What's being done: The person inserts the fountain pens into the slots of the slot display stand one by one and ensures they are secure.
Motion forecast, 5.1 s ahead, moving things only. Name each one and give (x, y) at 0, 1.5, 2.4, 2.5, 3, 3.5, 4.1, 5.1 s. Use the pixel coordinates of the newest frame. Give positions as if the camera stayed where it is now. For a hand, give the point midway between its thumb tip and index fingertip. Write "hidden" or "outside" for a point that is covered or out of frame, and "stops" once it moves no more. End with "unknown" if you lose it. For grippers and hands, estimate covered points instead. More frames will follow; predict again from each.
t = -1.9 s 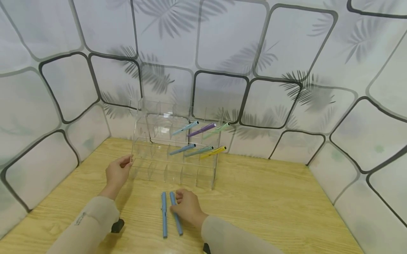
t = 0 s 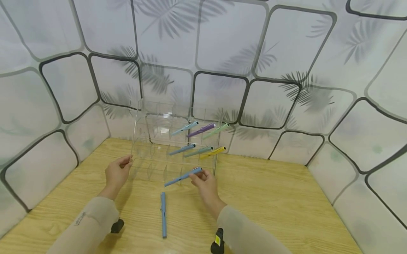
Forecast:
blue fountain pen: (184, 177) (196, 172) stops
right hand: (191, 172) (200, 169) (201, 170) (202, 170) (202, 170) (203, 170) (208, 177) (176, 195)

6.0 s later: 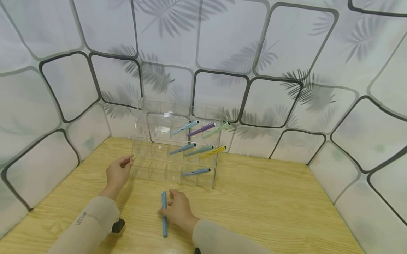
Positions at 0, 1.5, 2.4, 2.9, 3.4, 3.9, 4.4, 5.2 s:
blue fountain pen: (165, 214) (169, 199) (189, 184) (205, 176) (217, 166) (219, 166) (216, 170) (210, 174)
right hand: (164, 201) (171, 194) (193, 183) (210, 176) (220, 167) (222, 166) (218, 170) (211, 173)

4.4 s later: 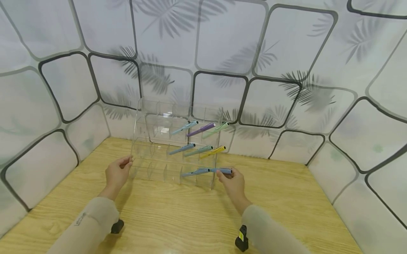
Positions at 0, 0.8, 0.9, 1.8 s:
right hand: (218, 170) (210, 173) (210, 173) (217, 170)

